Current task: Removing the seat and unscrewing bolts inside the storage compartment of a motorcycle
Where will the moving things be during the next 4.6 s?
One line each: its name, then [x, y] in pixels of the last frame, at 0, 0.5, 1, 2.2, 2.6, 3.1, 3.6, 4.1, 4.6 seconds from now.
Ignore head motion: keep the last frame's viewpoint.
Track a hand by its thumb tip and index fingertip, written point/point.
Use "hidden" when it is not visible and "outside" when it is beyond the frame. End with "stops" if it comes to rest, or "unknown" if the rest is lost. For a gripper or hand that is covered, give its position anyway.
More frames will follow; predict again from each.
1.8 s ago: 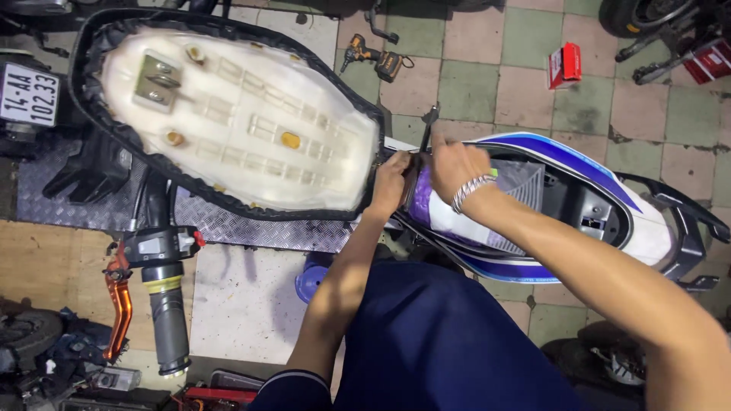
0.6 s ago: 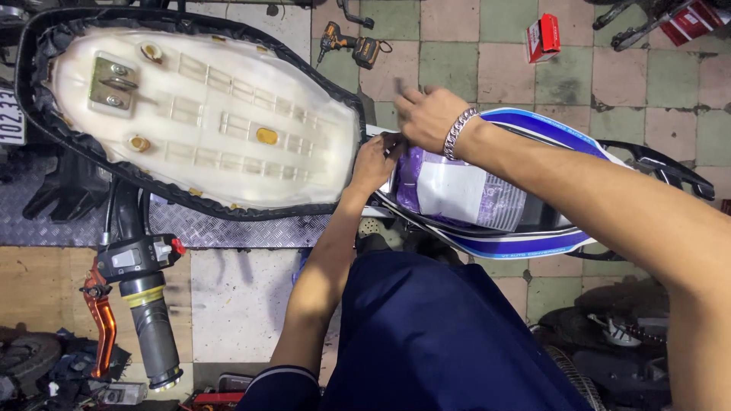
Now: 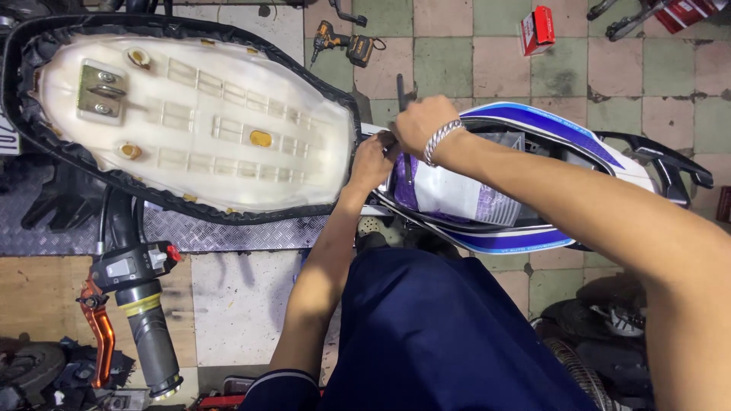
black T-handle socket wrench: [402, 128] [398, 130] [394, 137] [392, 140] [390, 144] [389, 145] [381, 138] [365, 142] [384, 151]
left hand: [403, 142]/[400, 142] [398, 144]/[393, 146] [402, 144]/[394, 145] [395, 153]/[391, 151] [390, 150]/[387, 148] [391, 150]/[389, 152] [374, 137]/[379, 129] [377, 139]/[376, 147] [377, 154]/[382, 159]
right hand: [403, 131]/[413, 135] [388, 136]/[369, 120] [414, 136]/[416, 132] [403, 128]/[406, 132] [399, 130]/[401, 136] [400, 122]/[405, 126] [379, 136]/[389, 148] [375, 180]/[381, 175] [369, 179]/[379, 176]

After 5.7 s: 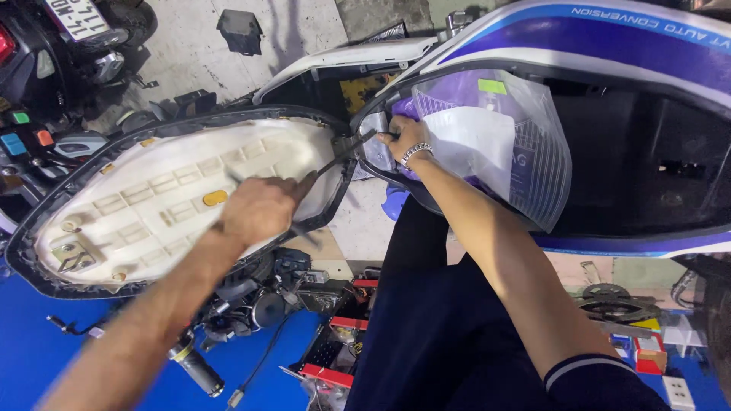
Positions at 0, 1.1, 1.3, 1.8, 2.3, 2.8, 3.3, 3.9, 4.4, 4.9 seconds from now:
black T-handle socket wrench: [311, 177] [307, 195] [305, 189] [321, 180] [308, 213] [322, 219] [326, 220] [327, 221] [329, 215] [331, 207]
left hand: [291, 206]/[303, 192] [298, 200]/[307, 200] [283, 189]/[299, 193] [300, 205]/[300, 204] [295, 233]/[307, 235] [310, 230]/[319, 234] [311, 231]/[318, 242] [319, 224]/[330, 232] [283, 241]/[266, 199] [287, 248]/[283, 246]
right hand: [377, 134]/[389, 134] [379, 132]/[390, 129] [377, 133]/[389, 129] [379, 134]/[393, 130] [384, 150]/[399, 138] [387, 156]/[398, 131] [384, 158]/[396, 139] [384, 156]/[398, 138] [334, 184]/[339, 190] [341, 181]/[341, 184]

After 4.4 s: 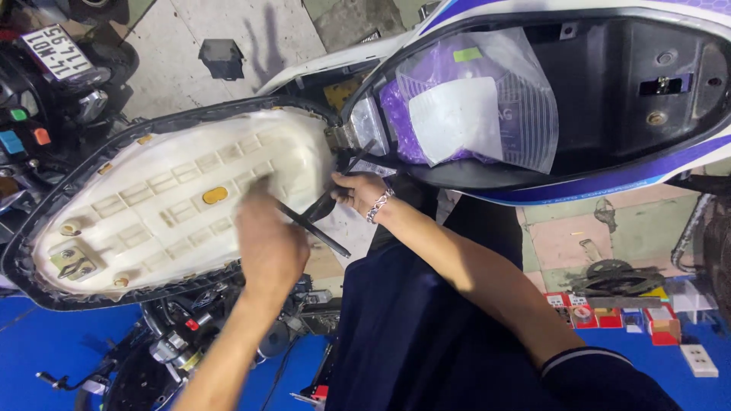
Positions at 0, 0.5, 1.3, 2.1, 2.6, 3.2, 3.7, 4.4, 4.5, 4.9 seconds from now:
black T-handle socket wrench: [328, 199] [329, 194] [329, 197] [329, 200] [334, 199] [325, 201] [318, 185] [314, 178] [312, 176] [308, 176]
left hand: [286, 220]/[267, 176] [291, 229]/[286, 229] [319, 235]/[326, 224] [327, 239]/[314, 232] [310, 236]/[325, 218] [301, 234]/[315, 226] [306, 209]/[306, 203] [299, 215]/[316, 200] [285, 214]/[278, 180] [288, 214]/[292, 207]
right hand: [329, 174]/[335, 180] [335, 172]/[336, 177] [339, 169]/[340, 175] [343, 169]/[343, 174] [346, 165]/[347, 171] [342, 165]/[342, 169] [337, 146]/[340, 151] [337, 137]/[336, 145] [338, 138]/[339, 146] [344, 128]/[342, 136]

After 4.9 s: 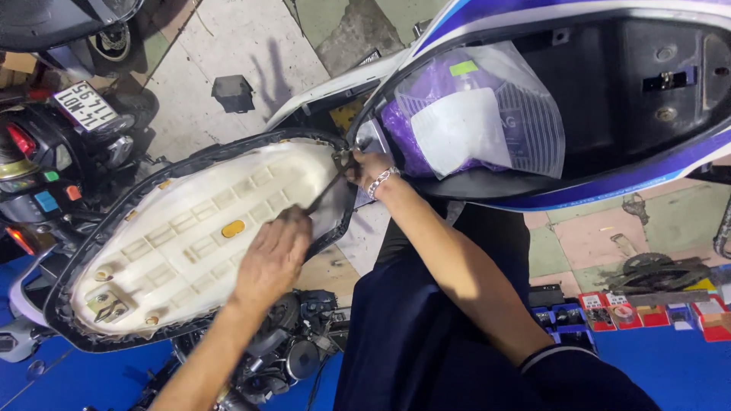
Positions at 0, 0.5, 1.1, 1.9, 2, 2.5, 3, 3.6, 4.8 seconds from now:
black T-handle socket wrench: [320, 196] [327, 202] [321, 193] [321, 196] [321, 194] [325, 191] [329, 191] [335, 187] [312, 195]
left hand: [302, 236]/[305, 229] [330, 230]/[318, 234] [324, 200]/[305, 212] [308, 236]/[314, 228] [301, 234]/[314, 216] [316, 203]/[316, 198] [325, 228]/[323, 229] [317, 195]/[316, 170] [303, 225]/[219, 187]
right hand: [352, 146]/[350, 153] [349, 153]/[349, 160] [313, 175]/[317, 183] [323, 169]/[322, 178] [324, 168]/[323, 178] [375, 148]/[386, 150] [372, 150]/[378, 131] [365, 141]/[376, 157] [347, 150]/[348, 153]

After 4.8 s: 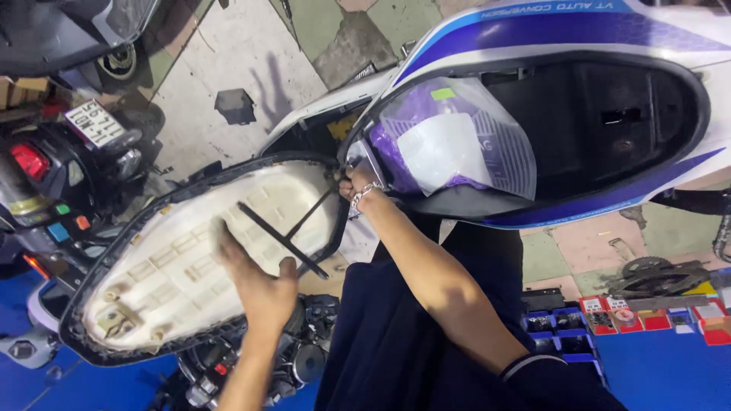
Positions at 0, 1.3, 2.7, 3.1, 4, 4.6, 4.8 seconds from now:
black T-handle socket wrench: [311, 211] [324, 215] [424, 186] [438, 190] [474, 187] [415, 218] [392, 230]
left hand: [297, 251]/[220, 220] [319, 224]/[322, 214] [117, 340]/[96, 349] [121, 345]/[86, 367] [151, 343]/[136, 360] [391, 303]/[374, 267] [393, 300]/[381, 270]
right hand: [344, 168]/[345, 170] [353, 179]/[350, 182] [399, 157]/[410, 157] [419, 170]/[416, 179] [486, 216]/[490, 219] [418, 239]/[435, 238] [407, 242]/[420, 224]

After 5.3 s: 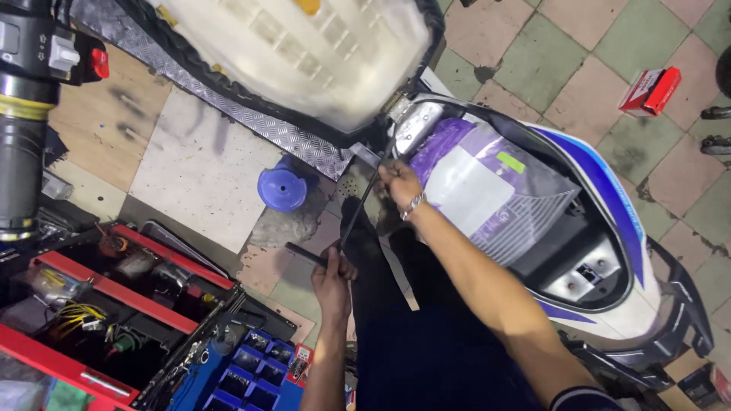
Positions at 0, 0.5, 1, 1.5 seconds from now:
black T-handle socket wrench: [352, 223] [340, 202] [387, 229] [484, 212]
left hand: [332, 248]/[345, 253] [321, 220]/[330, 221] [369, 253]/[376, 250] [495, 286]/[496, 274]
right hand: [380, 168]/[379, 171] [371, 149]/[375, 150] [411, 177]/[415, 174] [485, 237]/[484, 222]

